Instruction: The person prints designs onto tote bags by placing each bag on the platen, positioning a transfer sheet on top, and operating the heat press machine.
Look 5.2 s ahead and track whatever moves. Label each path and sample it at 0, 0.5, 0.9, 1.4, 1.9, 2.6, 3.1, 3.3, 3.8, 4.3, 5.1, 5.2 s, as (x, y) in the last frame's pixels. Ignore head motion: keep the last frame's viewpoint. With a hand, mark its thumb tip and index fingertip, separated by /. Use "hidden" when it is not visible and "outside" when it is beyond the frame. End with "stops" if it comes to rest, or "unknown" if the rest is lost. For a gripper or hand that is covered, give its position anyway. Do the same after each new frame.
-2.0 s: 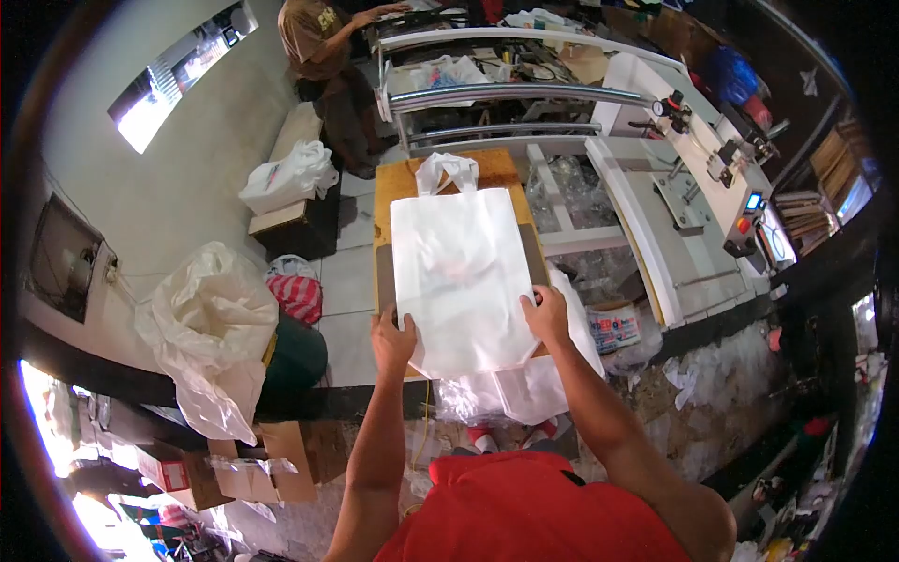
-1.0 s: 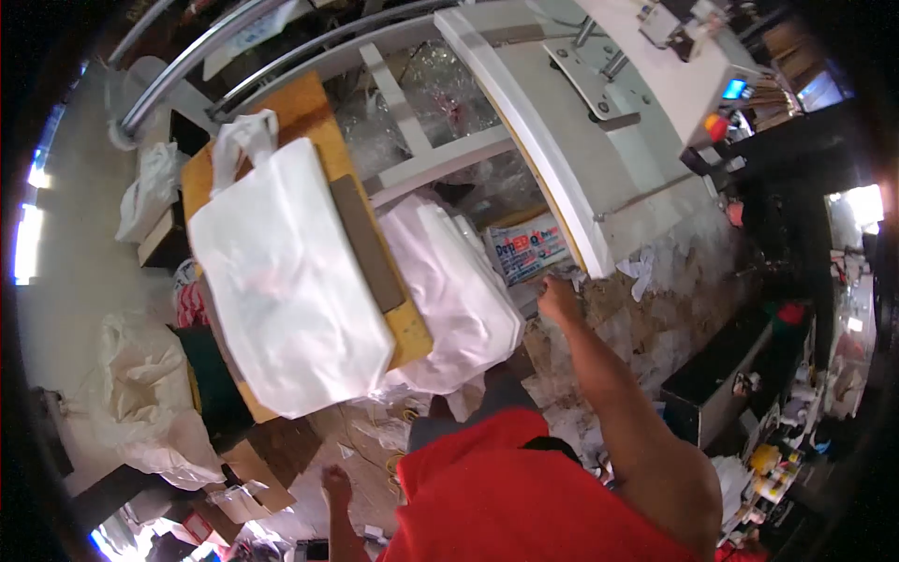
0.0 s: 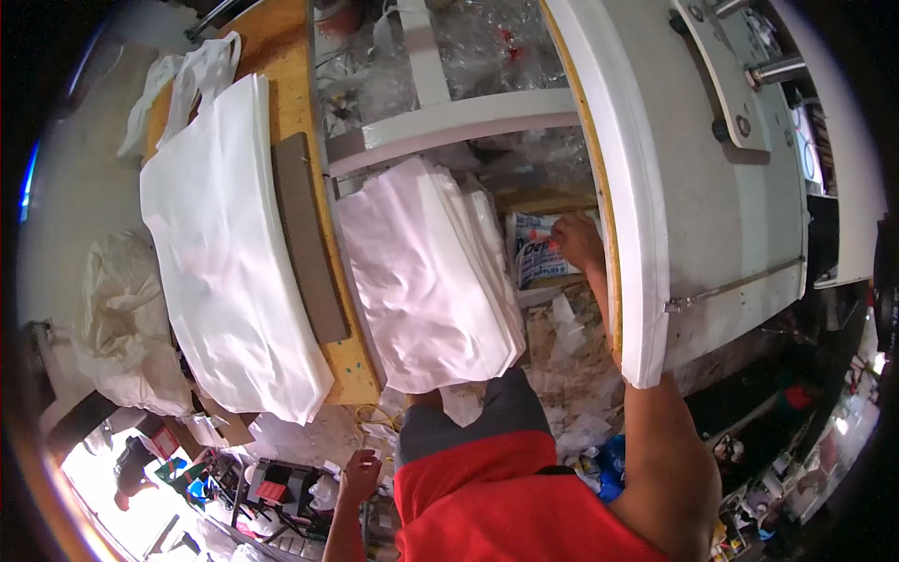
printed logo transfer sheet: (551, 246) (548, 251) (375, 504) (193, 272) (196, 275) (205, 267) (201, 268) (202, 266) (202, 266) (202, 266) hidden hidden
white sliding heat press head: (723, 148) (723, 148) (723, 148) (723, 148) (723, 148) (723, 148) (723, 148) (723, 148) (775, 62) (641, 19) (188, 177) (183, 195)
left hand: (378, 460)/(370, 450) (396, 457)/(394, 435) (304, 463)/(299, 430) (169, 285)/(161, 272) (176, 333)/(164, 314) (178, 332)/(165, 314) (177, 331)/(162, 313) (171, 328)/(154, 310) (171, 319)/(152, 300) (171, 318)/(156, 299) (199, 379)/(194, 368) (227, 397)/(225, 388)
right hand: (554, 233)/(555, 228) (564, 257)/(563, 244) (359, 497)/(351, 459) (224, 311)/(211, 293) (238, 310)/(227, 290) (245, 305)/(233, 280) (230, 312)/(215, 290) (376, 353)/(374, 345) (814, 271)/(832, 263) (646, 415)/(738, 385) (189, 483)/(157, 467) (182, 488)/(148, 473)

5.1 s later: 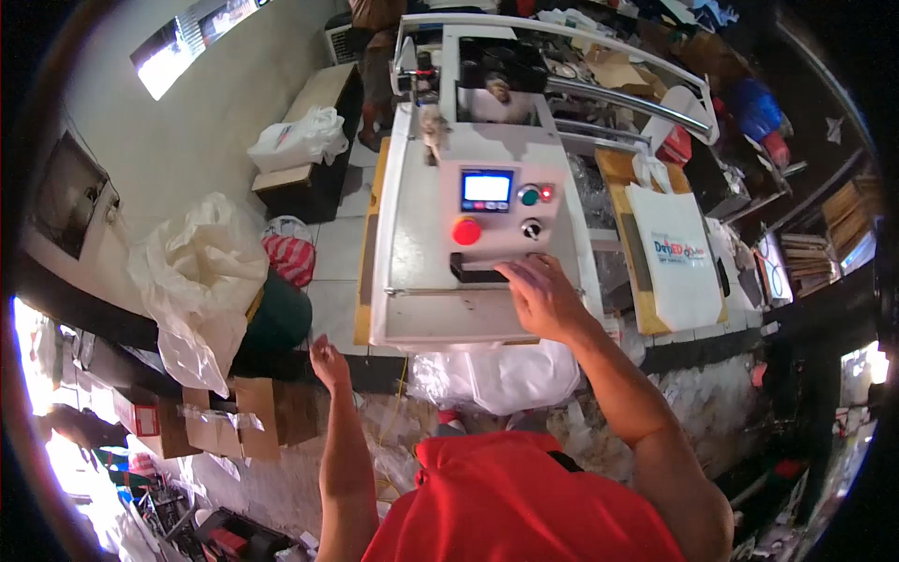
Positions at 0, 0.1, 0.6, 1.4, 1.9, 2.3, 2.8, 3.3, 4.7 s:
white sliding heat press head: (480, 197) (473, 202) (433, 195) stops
white tote bag: (517, 377) (517, 377) (527, 351) (574, 394) (725, 324) (754, 175) (673, 259) stops
left hand: (326, 341)/(323, 331) (336, 373)/(334, 367) (451, 496)/(446, 498) (539, 472)/(513, 461) (733, 332)/(727, 286) (732, 238)/(738, 225) (662, 294)/(655, 271) (659, 291)/(647, 278) (657, 298)/(649, 290)
right hand: (514, 283)/(503, 264) (506, 285)/(492, 265) (563, 337)/(574, 327) (623, 400)/(610, 389) (784, 289)/(779, 273) (794, 231)/(793, 220) (714, 281)/(717, 270) (714, 292)/(717, 282) (722, 287)/(723, 284)

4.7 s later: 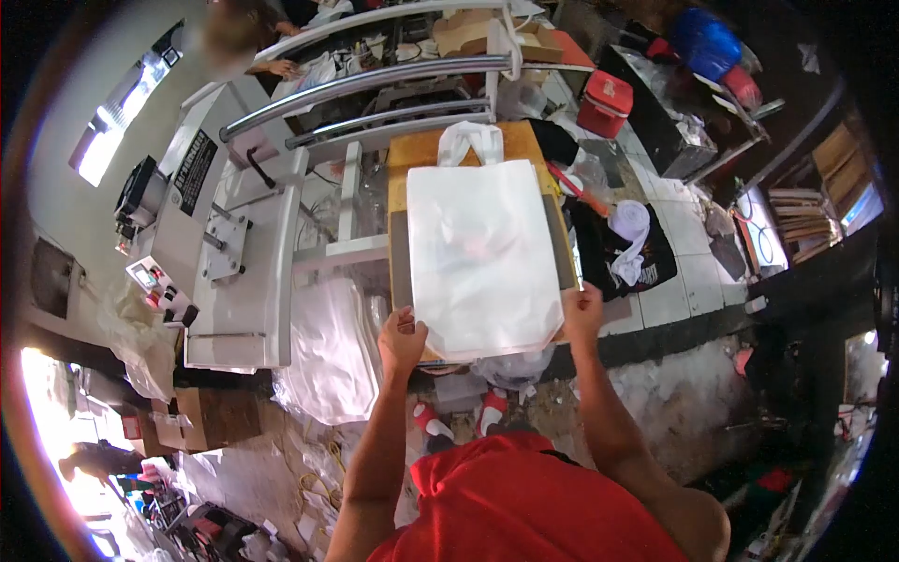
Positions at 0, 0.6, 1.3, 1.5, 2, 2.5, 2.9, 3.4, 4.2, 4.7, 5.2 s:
printed logo transfer sheet: hidden (419, 338) (423, 340) (431, 343) (421, 422) (477, 260) (483, 246) (482, 244) (482, 243) (481, 244) (491, 239)
left hand: (415, 319)/(407, 308) (390, 467)/(387, 461) (383, 471)/(382, 464) (391, 463)/(391, 456) (410, 433)/(393, 406) (422, 269)/(417, 262) (434, 252)/(421, 237) (438, 273)/(433, 252) (438, 274)/(428, 253) (425, 273)/(411, 248) (182, 328)/(168, 322)
right hand: (570, 288)/(579, 281) (431, 351)/(432, 328) (428, 328)/(430, 323) (437, 330)/(439, 324) (442, 416)/(441, 412) (559, 243)/(573, 225) (526, 264)/(529, 246) (526, 267)/(530, 244) (526, 267)/(530, 247) (525, 266)/(530, 244) (525, 264)/(530, 238)

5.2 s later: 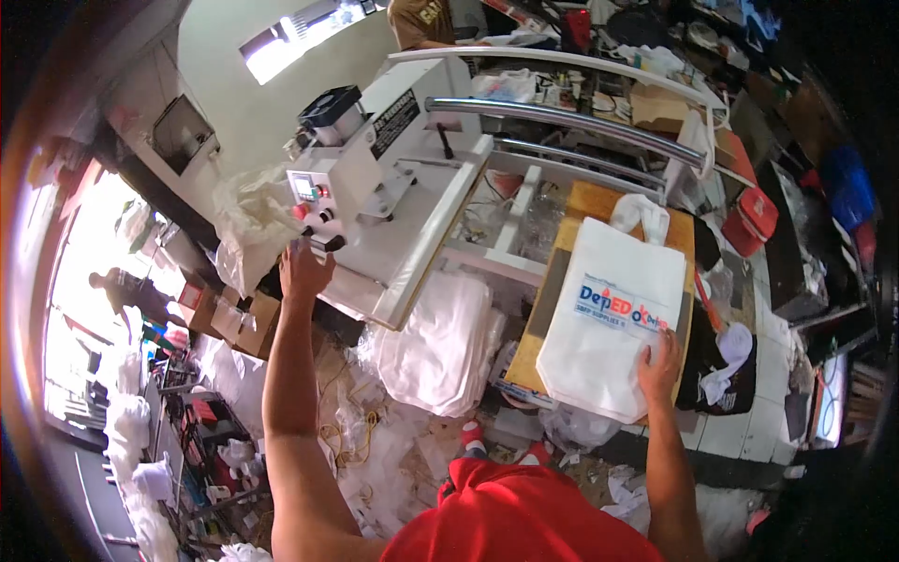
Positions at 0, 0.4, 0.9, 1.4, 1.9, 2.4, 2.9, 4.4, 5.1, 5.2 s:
white sliding heat press head: (372, 197) (377, 192) (442, 207) (570, 262) (639, 288) (617, 263) stops
white tote bag: (435, 341) (435, 341) (435, 341) (435, 341) (435, 341) (444, 343) (448, 348) (378, 401) (343, 417) (333, 377)
left hand: (323, 250)/(310, 237) (341, 253)/(332, 239) (420, 273)/(414, 265) (571, 335)/(566, 326) (473, 361)/(481, 355) (396, 343)/(382, 333) (394, 346)/(380, 331) (340, 375)/(350, 362) (294, 334)/(325, 326) (289, 294)/(317, 268)
right hand: (650, 346)/(664, 325) (651, 347)/(669, 325) (650, 347)/(672, 327) (691, 345)/(710, 333) (595, 350)/(620, 341) (611, 341)/(630, 347) (612, 348)/(641, 339) (612, 335)/(622, 337) (350, 439)/(388, 440) (316, 370)/(353, 359)

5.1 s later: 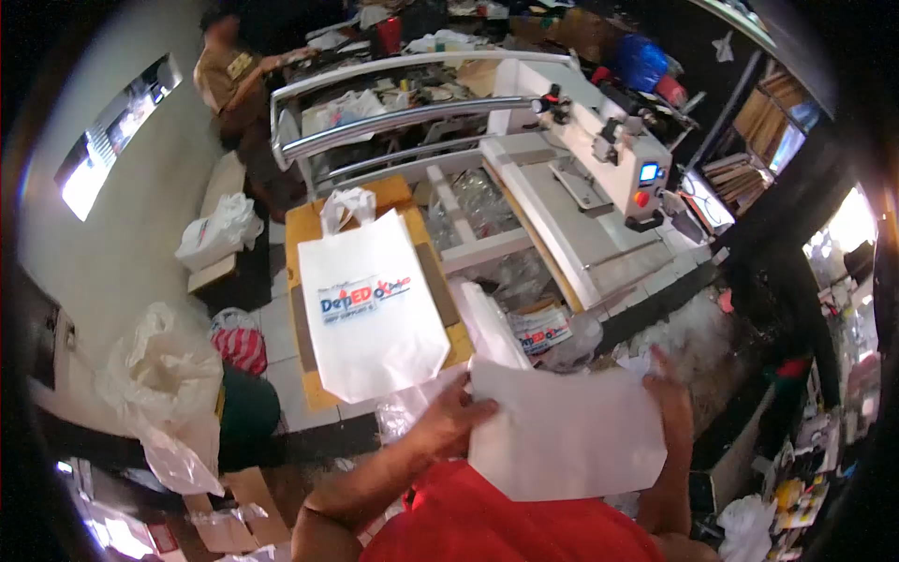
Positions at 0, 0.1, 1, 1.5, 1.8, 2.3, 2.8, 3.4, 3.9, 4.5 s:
white tote bag: (565, 429) (536, 406) (369, 310) stops
left hand: (497, 400)/(495, 371) (440, 376)/(420, 331) (319, 351)/(310, 329) (320, 331)/(306, 303) (338, 307)/(321, 282) (325, 337)/(314, 327) (327, 463)/(317, 461) (445, 528)/(438, 529) (430, 494)/(425, 495) (499, 418)/(491, 399)
right hand: (647, 380)/(649, 357) (632, 337)/(630, 307) (422, 302)/(418, 289) (421, 302)/(417, 292) (420, 302)/(416, 290) (415, 305)/(417, 289) (548, 348)/(548, 340) (534, 330)/(532, 320) (532, 318)/(533, 316) (551, 335)/(544, 334)

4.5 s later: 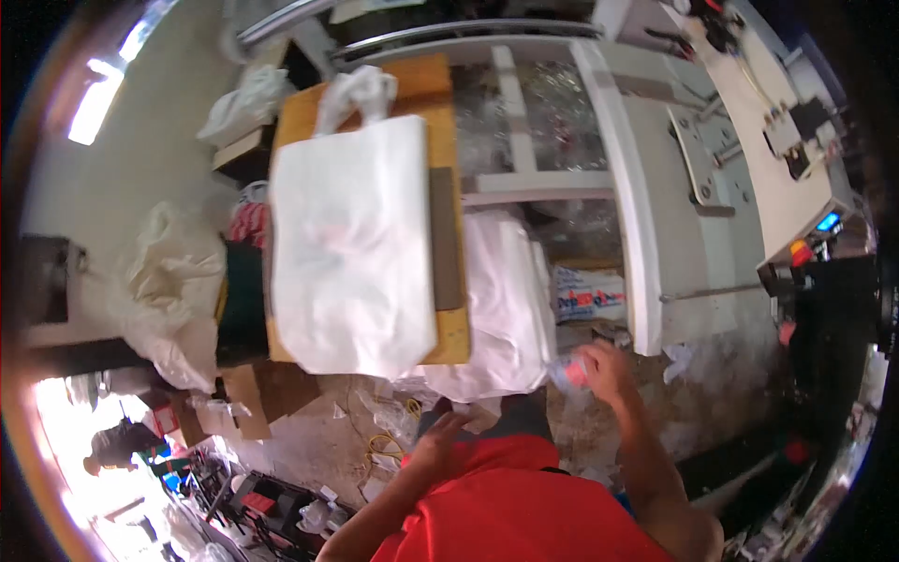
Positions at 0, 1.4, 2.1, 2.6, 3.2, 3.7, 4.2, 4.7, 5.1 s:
white sliding heat press head: (716, 176) (716, 176) (716, 176) (716, 176) (716, 176) (716, 176) (733, 174) (654, 155) (458, 185)
printed logo transfer sheet: (573, 371) (340, 232) stops
left hand: (470, 443)/(471, 414) (290, 279)/(283, 259) (289, 280)/(282, 261) (285, 277)/(272, 258) (260, 270)/(263, 262) stops
right hand: (586, 355)/(579, 349) (380, 257)/(383, 233) (381, 256)/(383, 233) (382, 253)/(388, 224) (774, 280)/(796, 269) (770, 272)/(778, 269) (767, 267)/(773, 265) (693, 294)/(711, 293) (469, 333)/(512, 332)

